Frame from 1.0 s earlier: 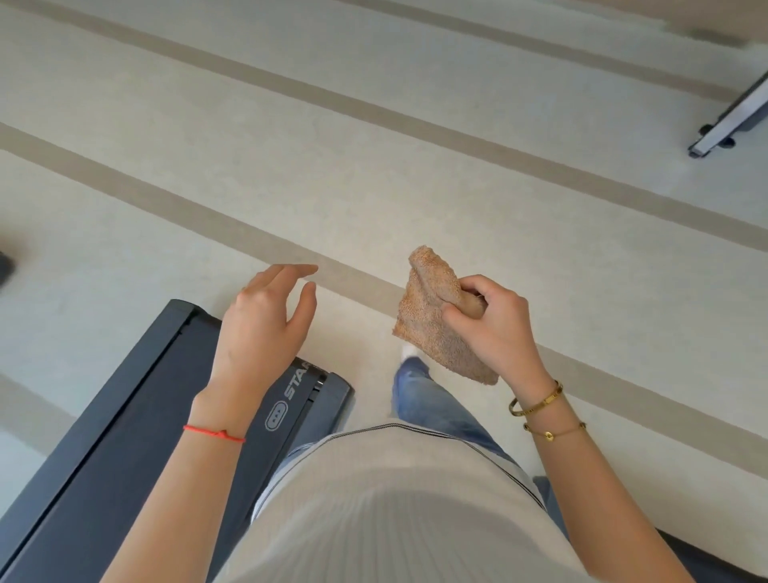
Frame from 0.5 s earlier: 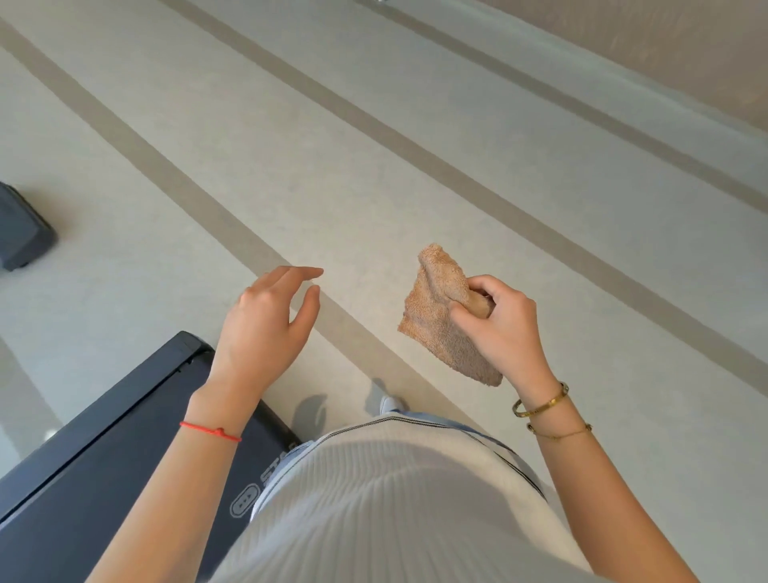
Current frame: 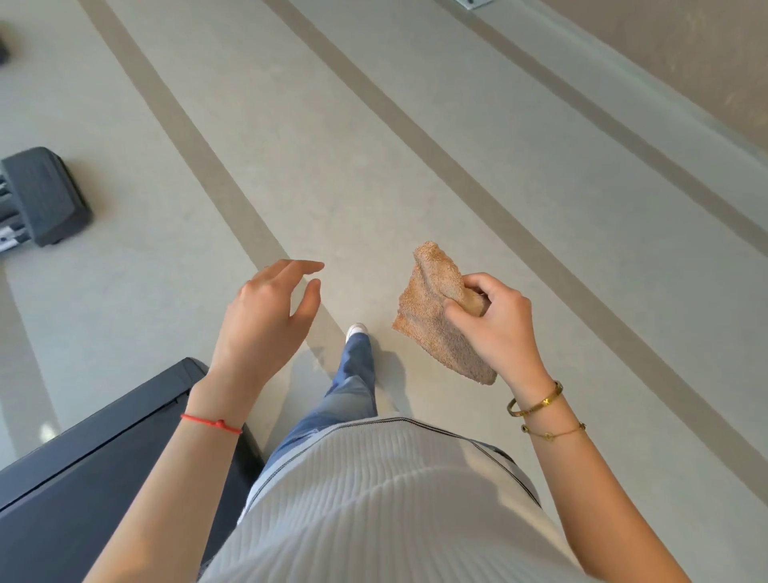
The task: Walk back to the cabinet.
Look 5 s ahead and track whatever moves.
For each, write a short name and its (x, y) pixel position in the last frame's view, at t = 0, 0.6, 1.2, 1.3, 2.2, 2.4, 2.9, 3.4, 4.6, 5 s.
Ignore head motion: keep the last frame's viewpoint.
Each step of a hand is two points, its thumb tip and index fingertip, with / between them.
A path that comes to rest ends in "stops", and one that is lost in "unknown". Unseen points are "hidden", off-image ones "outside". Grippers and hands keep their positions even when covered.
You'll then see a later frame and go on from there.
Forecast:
brown rag: (437, 314) (422, 96) outside outside outside outside outside outside outside outside
left hand: (311, 282)/(318, 267) (340, 41)/(346, 38) outside outside outside outside outside outside outside outside
right hand: (445, 304)/(448, 289) (429, 88)/(432, 80) outside outside outside outside outside outside outside outside

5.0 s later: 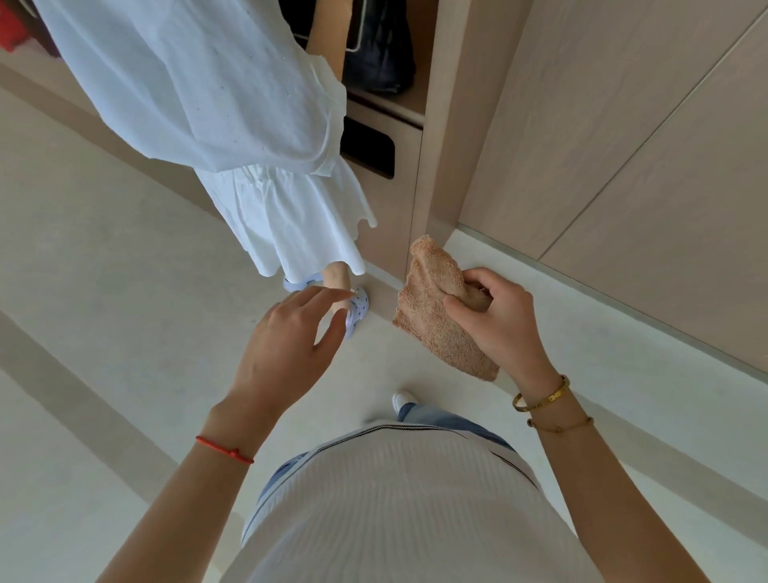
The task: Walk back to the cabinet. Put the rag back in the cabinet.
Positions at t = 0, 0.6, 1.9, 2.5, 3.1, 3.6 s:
brown rag: (437, 309) (375, 303) (299, 77) (310, 26) (346, 33) (362, 50)
left hand: (338, 313)/(347, 296) (268, 290)/(280, 273) (229, 39)/(242, 33) outside (307, 1)/(319, 3) (321, 13)/(331, 14)
right hand: (446, 298)/(450, 285) (384, 293)/(389, 282) (306, 71)/(308, 59) (315, 19)/(324, 15) (353, 24)/(362, 17) (373, 36)/(388, 27)

